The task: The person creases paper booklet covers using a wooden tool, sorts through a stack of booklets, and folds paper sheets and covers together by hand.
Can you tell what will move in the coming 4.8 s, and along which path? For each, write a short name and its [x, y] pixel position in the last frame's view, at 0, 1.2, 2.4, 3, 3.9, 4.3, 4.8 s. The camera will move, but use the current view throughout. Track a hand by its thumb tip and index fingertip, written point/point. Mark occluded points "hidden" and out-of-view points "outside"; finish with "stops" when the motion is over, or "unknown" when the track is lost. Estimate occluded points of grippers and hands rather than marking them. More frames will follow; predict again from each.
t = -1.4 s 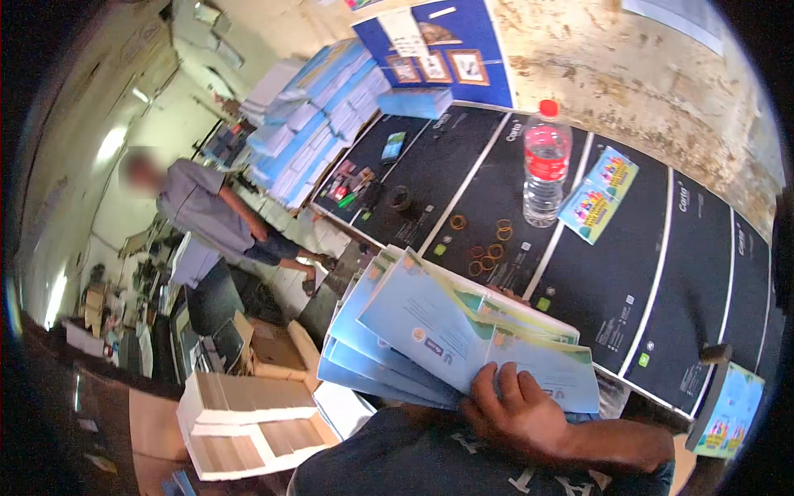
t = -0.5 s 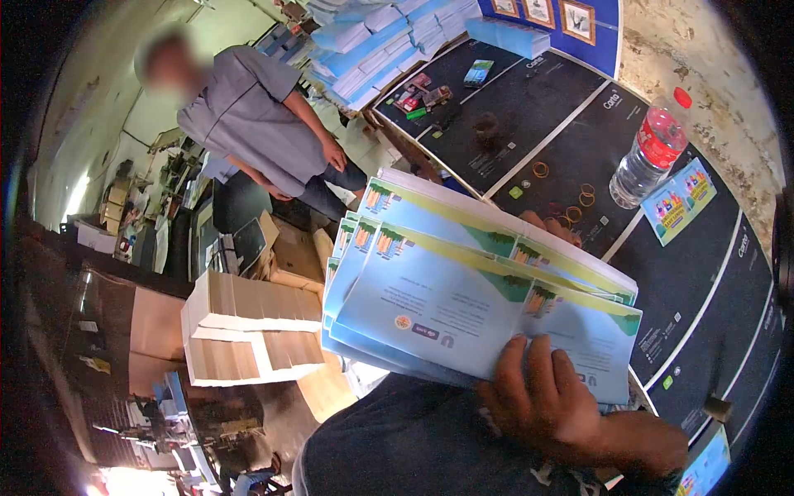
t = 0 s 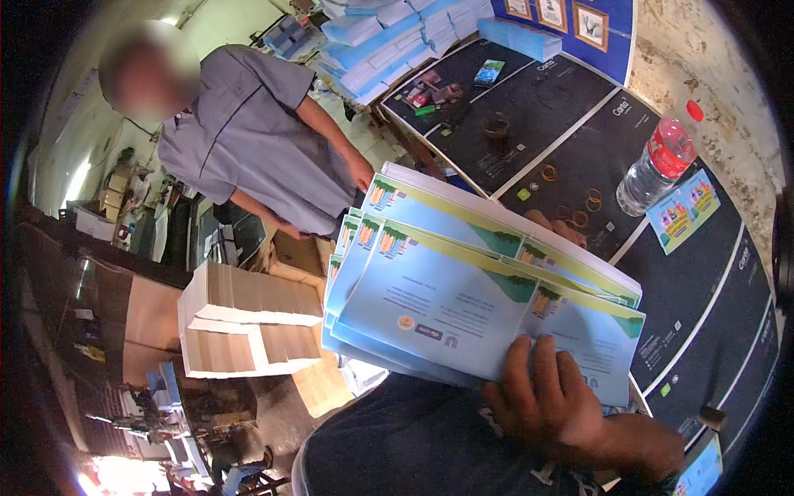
stack of blue and green illustrated booklets: [481, 298] [483, 290] [639, 331] [604, 262] [405, 278] [381, 283] [582, 63]
left hand: [537, 242]/[565, 241] [535, 247]/[561, 248] [613, 314]/[618, 305] [553, 293]/[572, 289] [415, 305]/[399, 257] [434, 310]/[375, 275] [538, 115]/[485, 65]
right hand: [503, 385]/[511, 369] [519, 391]/[525, 382] [630, 380]/[634, 371] [605, 403]/[618, 376] [575, 415]/[593, 404] [536, 421]/[549, 414] [673, 147]/[675, 116]

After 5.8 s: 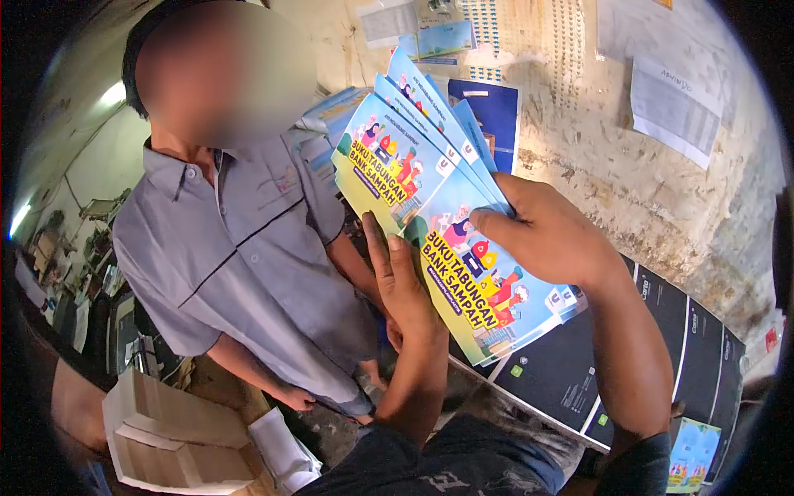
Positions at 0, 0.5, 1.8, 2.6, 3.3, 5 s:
stack of blue and green illustrated booklets: [444, 213] [493, 246] [557, 376] [549, 382] [613, 353] [547, 391]
left hand: [392, 236]/[367, 214] [449, 301]/[453, 279] [540, 378]/[544, 380] [538, 376]/[538, 380] [584, 381]/[589, 369] [529, 390]/[529, 393]
right hand: [479, 215]/[481, 207] [524, 327]/[534, 282] [558, 406]/[558, 405] [558, 397]/[555, 397] [602, 409]/[614, 392] [567, 385]/[551, 382]

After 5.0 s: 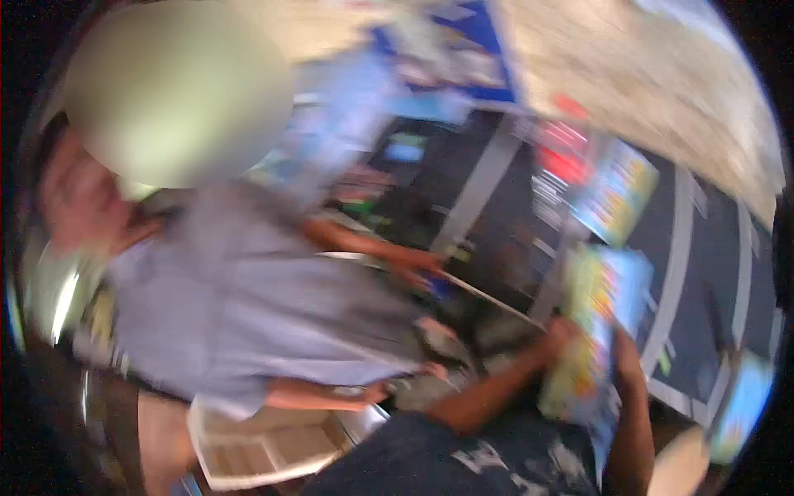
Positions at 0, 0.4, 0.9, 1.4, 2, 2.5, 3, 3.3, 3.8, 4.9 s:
stack of blue and green illustrated booklets: [595, 329] [591, 322] [604, 322] [607, 329] [600, 324] [599, 324] [595, 329] [620, 331] [597, 323] [608, 323]
left hand: [577, 327]/[578, 330] [586, 324]/[585, 322] [574, 323]/[578, 317] [568, 336]/[569, 291] [552, 312]/[547, 269] [577, 316]/[568, 278] [581, 326]/[583, 327] [559, 313]/[564, 312] [570, 313]/[570, 318] [593, 316]/[595, 323]
right hand: [615, 323]/[598, 319] [616, 319]/[598, 312] [616, 344]/[611, 342] [620, 349]/[631, 329] [623, 346]/[630, 341] [618, 336]/[612, 345] [606, 342]/[608, 339] [626, 346]/[627, 346] [618, 344]/[619, 337] [620, 350]/[619, 354]

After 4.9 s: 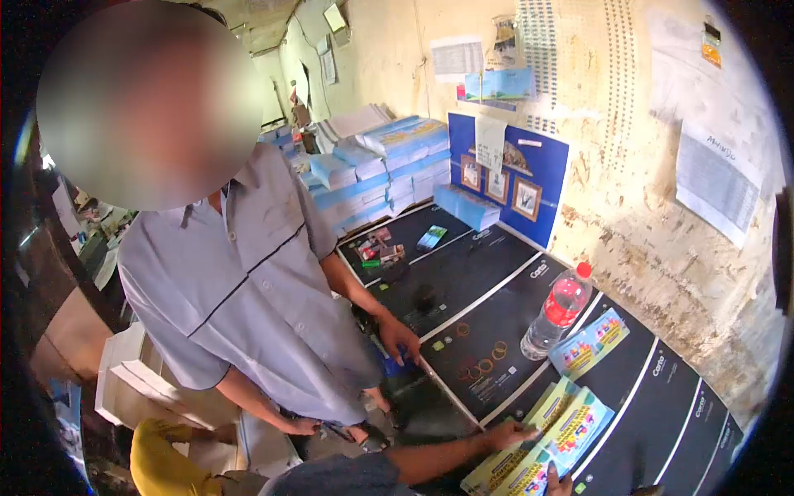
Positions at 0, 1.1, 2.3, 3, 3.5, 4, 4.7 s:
stack of blue and green illustrated booklets: [546, 444] [584, 419] [546, 441] [556, 445] [546, 452] [567, 454] [560, 443]
left hand: [536, 434]/[535, 442] [562, 424]/[567, 421] [531, 434]/[546, 423] [547, 433]/[559, 417] [548, 444]/[547, 438] [512, 442]/[526, 415] [535, 432]/[548, 400]
right hand: [549, 467]/[546, 472] [601, 451]/[593, 442] [554, 475]/[557, 462] [557, 475]/[554, 461] [557, 462]/[560, 452] [556, 470]/[559, 466] [553, 462]/[589, 445]

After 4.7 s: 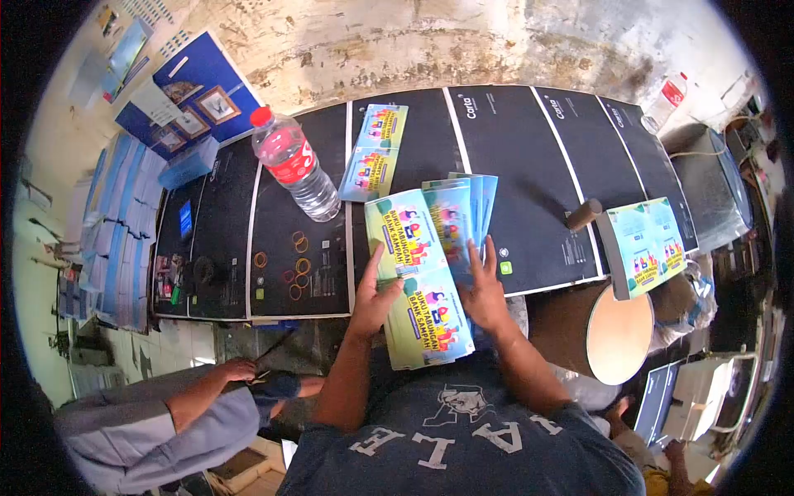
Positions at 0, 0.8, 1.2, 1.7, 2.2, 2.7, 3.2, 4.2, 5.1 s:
stack of blue and green illustrated booklets: [440, 267] [432, 275] [437, 276] [433, 277] [439, 278] [439, 278] [423, 276] [436, 280] [437, 272]
left hand: [402, 282]/[382, 244] [410, 279]/[387, 242] [422, 281]/[425, 280] [372, 284]/[380, 280] [372, 281]/[380, 280] [366, 295]/[369, 273] [379, 276]/[367, 246] [422, 280]/[423, 272] [409, 267]/[409, 251]
right hand: [456, 285]/[473, 242] [448, 282]/[455, 263] [453, 279]/[458, 266] [458, 278]/[463, 265] [459, 280]/[462, 268] [455, 285]/[460, 262] [455, 282]/[460, 258] [453, 281]/[454, 265] [463, 280]/[466, 264]

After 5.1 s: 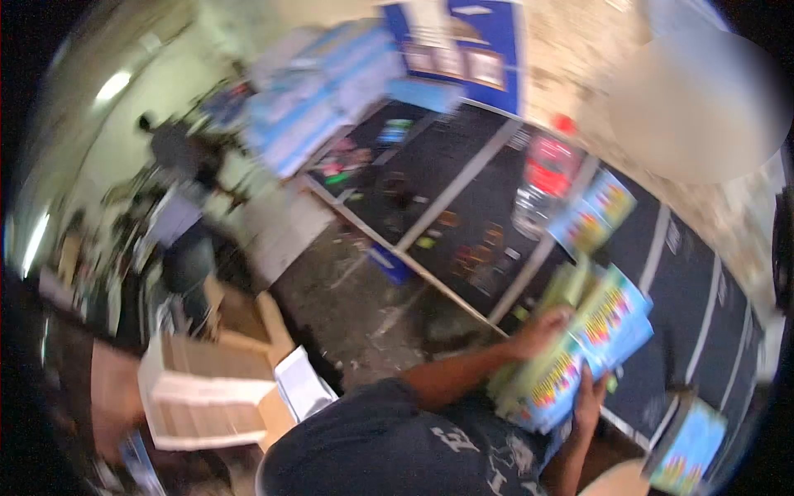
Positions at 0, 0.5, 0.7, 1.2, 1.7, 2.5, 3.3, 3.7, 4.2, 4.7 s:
stack of blue and green illustrated booklets: [573, 347] [575, 349] [582, 355] [581, 352] [573, 350] [587, 357] [574, 348] stops
left hand: [561, 326]/[568, 314] [565, 330]/[566, 330] [548, 311]/[551, 315] [552, 321]/[561, 299] [571, 343]/[577, 304] [553, 306]/[555, 308] [570, 334]/[582, 293] [557, 329]/[565, 299] [580, 330]/[584, 304] [569, 348]/[566, 348]

